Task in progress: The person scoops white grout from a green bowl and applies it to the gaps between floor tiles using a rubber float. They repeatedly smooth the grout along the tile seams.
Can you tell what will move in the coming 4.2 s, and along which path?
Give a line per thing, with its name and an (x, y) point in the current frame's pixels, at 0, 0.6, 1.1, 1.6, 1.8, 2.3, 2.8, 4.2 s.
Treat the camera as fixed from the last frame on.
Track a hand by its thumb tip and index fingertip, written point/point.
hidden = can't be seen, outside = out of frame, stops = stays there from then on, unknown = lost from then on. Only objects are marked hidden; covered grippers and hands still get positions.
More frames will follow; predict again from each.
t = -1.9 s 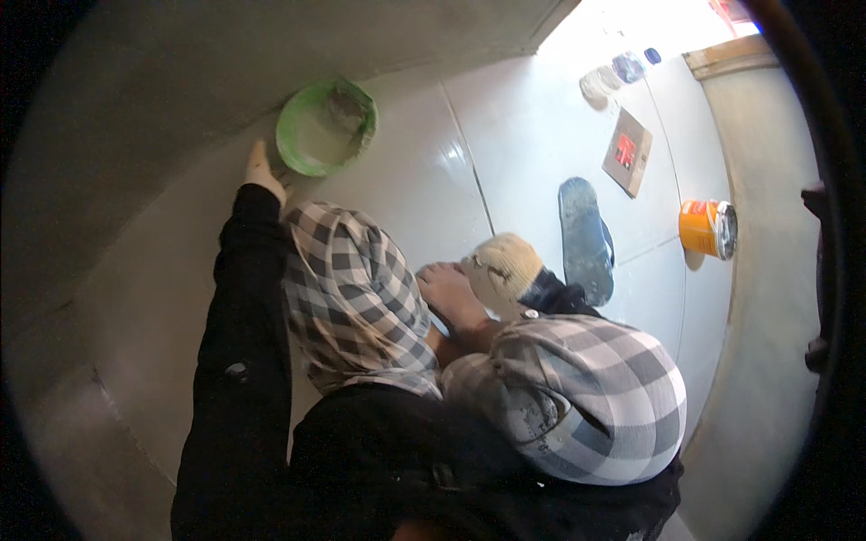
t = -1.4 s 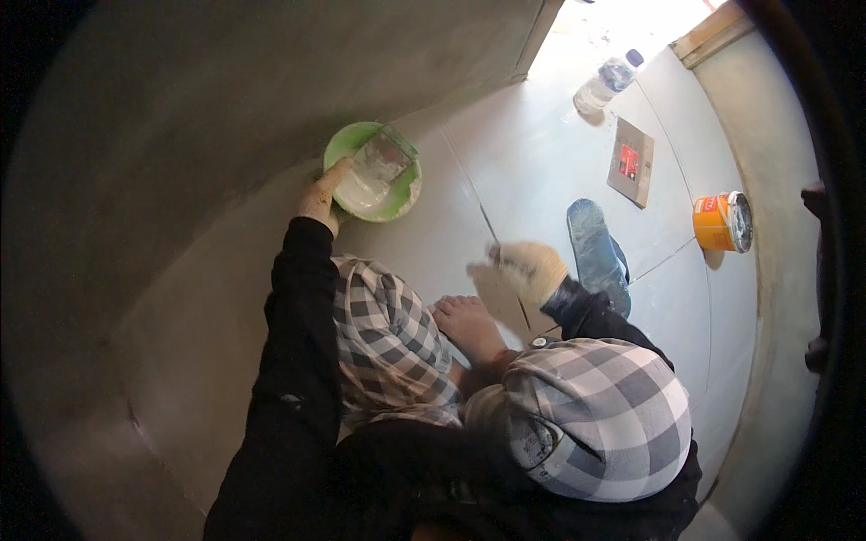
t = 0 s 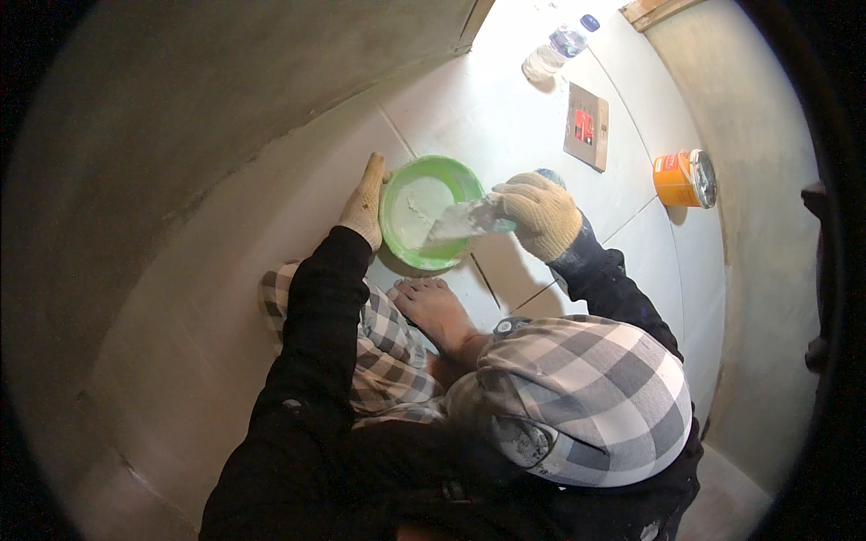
green plastic bowl: (432, 212) (437, 216) (439, 213) (434, 203) (436, 199) (433, 200) (430, 194) (456, 197)
small flat grout scraper: (470, 219) (457, 175) (506, 204) (500, 196) (464, 226) (524, 185) (532, 243) (510, 215)
left hand: (383, 162)/(411, 174) (405, 160)/(427, 178) (419, 168)/(425, 176) (381, 158)/(417, 168) (382, 157)/(413, 165) (377, 155)/(408, 163) (380, 148)/(402, 165) (416, 162)/(434, 166)
right hand: (512, 215)/(494, 197) (501, 179)/(486, 157) (519, 219)/(523, 218) (513, 224)/(508, 217) (498, 242)/(489, 219) (535, 217)/(535, 212) (544, 248)/(542, 246) (534, 237)/(523, 205)

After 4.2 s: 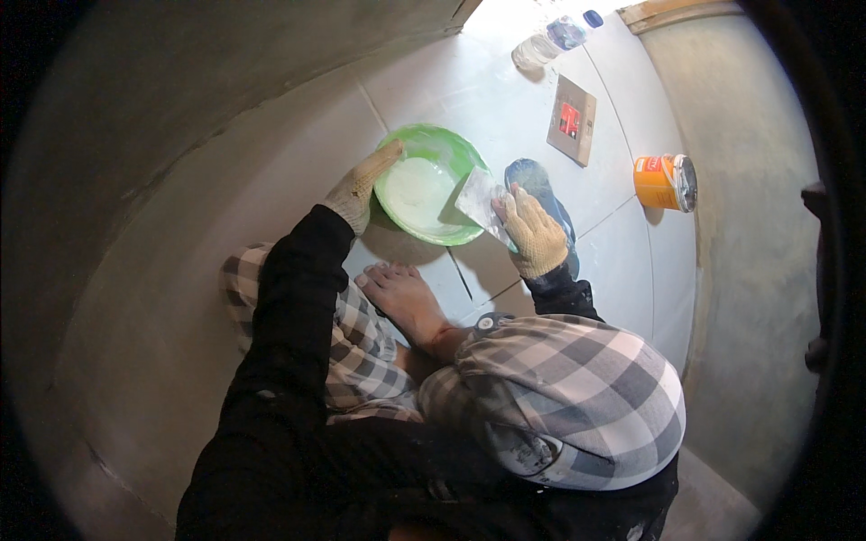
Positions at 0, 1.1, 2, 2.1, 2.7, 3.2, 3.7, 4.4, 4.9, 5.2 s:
green plastic bowl: (432, 184) (368, 117) (299, 160) (304, 164) (344, 166) (388, 199) (395, 191) (294, 166) (323, 156) (341, 159)
small flat grout scraper: (487, 206) (584, 175) (568, 185) stops
blue rubber flip-flop: (544, 214) (544, 214) (532, 221) (530, 222) (526, 216) (518, 153) (517, 189) (480, 207) (482, 235) (482, 134)
left hand: (392, 145)/(409, 149) (301, 110)/(331, 108) (244, 140)/(259, 140) (255, 142)/(266, 142) (304, 131)/(315, 132) (366, 145)/(379, 157) (370, 142)/(374, 164) (277, 188)/(239, 160) (297, 162)/(282, 143) (299, 127)/(309, 127)
right hand: (509, 229)/(501, 196) (586, 188)/(580, 188) (524, 213)/(540, 189) (514, 212)/(527, 182) (503, 214)/(502, 186) (465, 167)/(430, 151) (466, 207)/(436, 192) (449, 173)/(443, 159) (442, 226)/(424, 211) (427, 153)/(393, 137)

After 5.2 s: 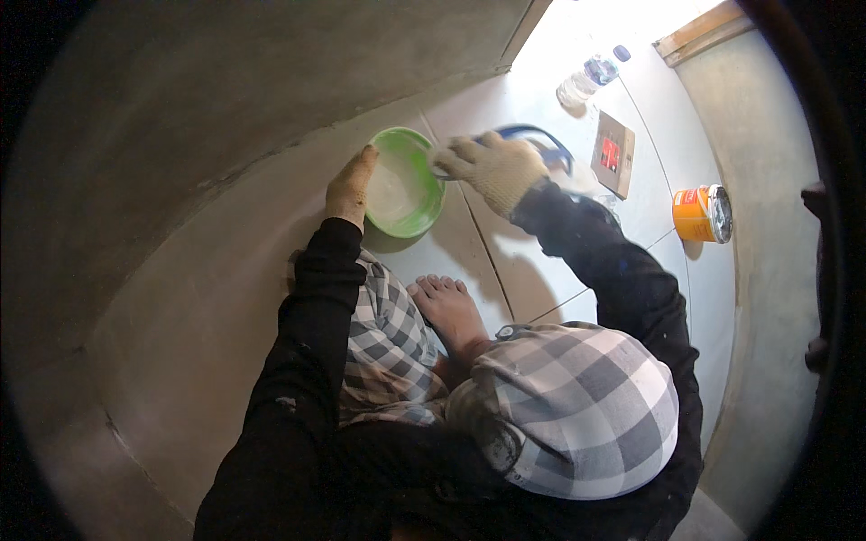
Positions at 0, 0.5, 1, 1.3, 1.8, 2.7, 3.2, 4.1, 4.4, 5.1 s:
green plastic bowl: (402, 183) (423, 189) (358, 168) (358, 167) (361, 169) (367, 170) (363, 167) (372, 176) (383, 173) (404, 181)
blue rubber flip-flop: (517, 160) (473, 213) (501, 212) (514, 258) (505, 145) (520, 265) (484, 121) (521, 208) (515, 249) (477, 217)
left hand: (367, 150)/(375, 153) (407, 159)/(396, 154) (316, 155)/(322, 152) (318, 155)/(325, 153) (313, 158)/(326, 156) (295, 170)/(325, 161) (303, 177)/(326, 162) (317, 157)/(339, 153) (340, 153)/(349, 155) (359, 155)/(372, 159)
right hand: (477, 181)/(448, 165) (472, 221)/(451, 213) (484, 214)/(479, 193) (495, 259)/(479, 241) (487, 165)/(460, 164) (500, 267)/(481, 247) (451, 134)/(432, 131) (485, 228)/(464, 226) (501, 208)/(489, 199) (455, 234)/(431, 202)

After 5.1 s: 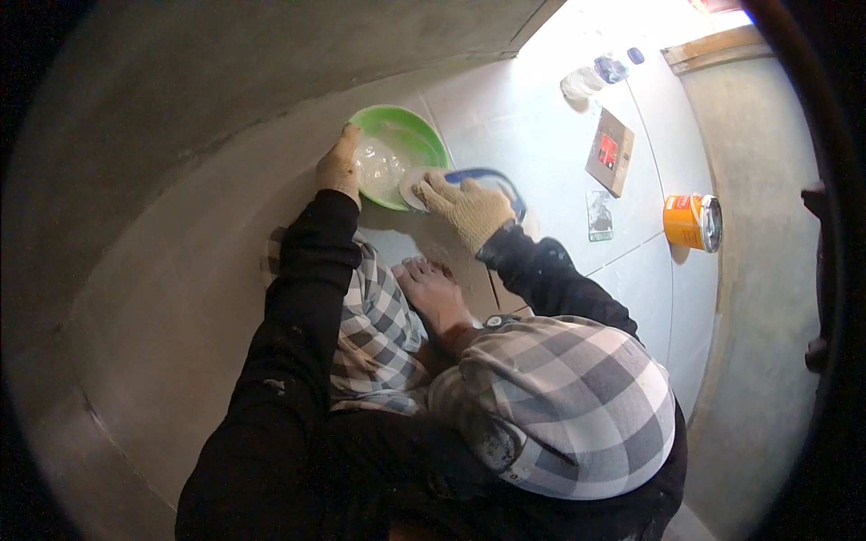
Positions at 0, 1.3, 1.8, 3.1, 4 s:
green plastic bowl: (396, 157) (420, 161) (382, 144) (370, 143) (400, 172)
blue rubber flip-flop: (472, 200) (481, 204) (532, 236) (519, 219) (522, 233)
left hand: (352, 126)/(365, 132) (408, 131)/(396, 124) (342, 113)/(349, 115) (309, 118)/(326, 116) (351, 118)/(366, 131)
right hand: (448, 216)/(426, 181) (450, 201)/(443, 190) (510, 208)/(501, 192) (514, 232)/(478, 220) (509, 223)/(492, 203)

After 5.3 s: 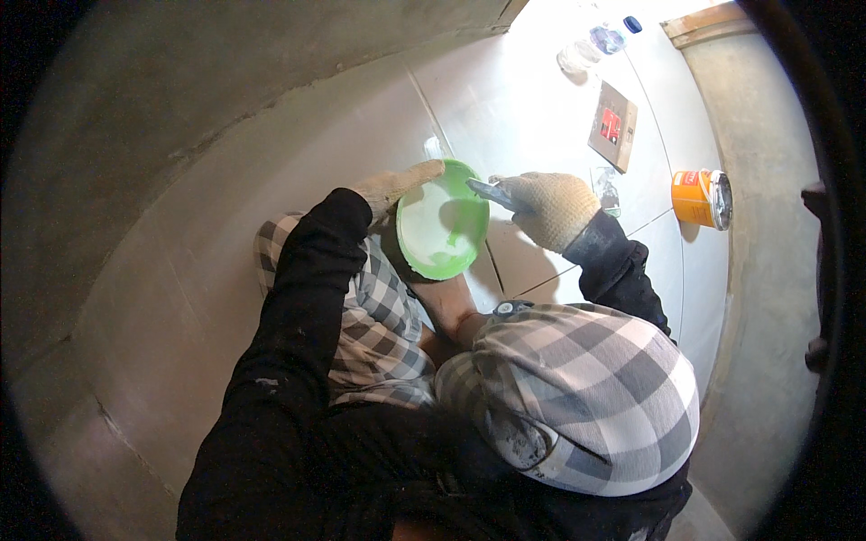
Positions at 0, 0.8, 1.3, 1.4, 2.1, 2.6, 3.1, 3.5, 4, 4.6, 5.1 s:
green plastic bowl: (442, 219) (451, 197) (373, 114) (378, 117) (368, 123) (369, 120) (345, 115) (343, 112) (349, 114) (365, 119) (401, 126)
blue rubber flip-flop: (521, 203) (494, 253) (540, 241) (526, 242) (525, 179) (525, 210) (522, 171) (551, 239) (507, 163) (530, 235) (480, 178)
left hand: (432, 168)/(434, 191) (456, 187)/(416, 177) (359, 105)/(351, 121) (355, 107)/(352, 122) (347, 108)/(349, 125) (344, 104)/(347, 120) (309, 109)/(323, 112) (304, 111)/(319, 113) (313, 114)/(326, 115) (323, 102)/(336, 105) (369, 111)/(356, 105)
right hand: (519, 211)/(494, 187) (469, 243)/(457, 233) (524, 226)/(515, 207) (512, 228)/(506, 208) (512, 198)/(485, 179) (512, 220)/(495, 204) (490, 190)/(465, 178) (512, 253)/(488, 246) (485, 176)/(457, 171) (527, 226)/(508, 206) (461, 196)/(436, 167)

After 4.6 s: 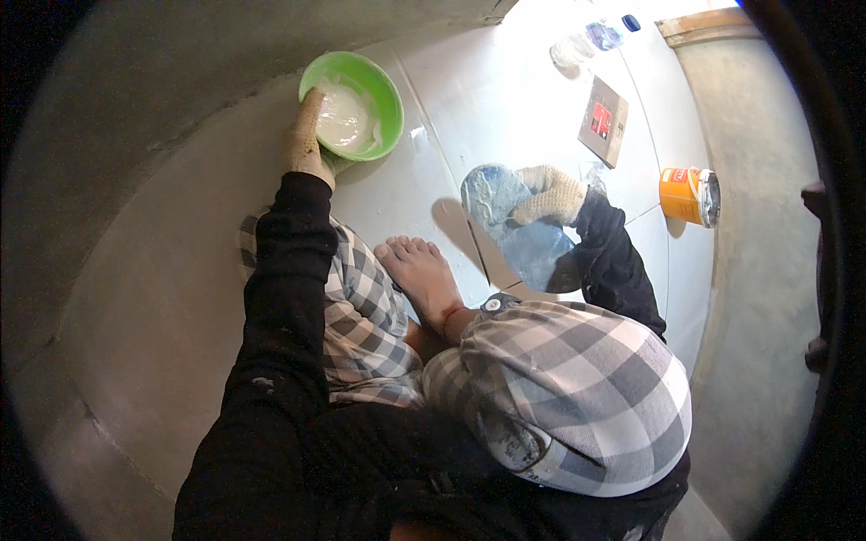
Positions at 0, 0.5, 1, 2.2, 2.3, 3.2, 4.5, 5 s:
green plastic bowl: (352, 107) (388, 115) (395, 133) (404, 139) (406, 140) (401, 142) (363, 126) (363, 126)
blue rubber flip-flop: (520, 229) (468, 170) (527, 211) (506, 156) (505, 163) (453, 187) (500, 101) (537, 277)
left hand: (309, 89)/(321, 93) (356, 99)/(342, 94) (362, 96)/(346, 109) (393, 108)/(388, 100) (400, 108)/(390, 99) (384, 118)/(377, 101) (235, 285)/(203, 279) (234, 255)/(205, 257)
right hand: (517, 219)/(497, 199) (449, 188)/(423, 158) (523, 200)/(524, 186) (466, 162)/(435, 142) (464, 173)/(432, 157) (424, 184)/(411, 170) (476, 71)/(479, 43) (512, 249)/(515, 226)

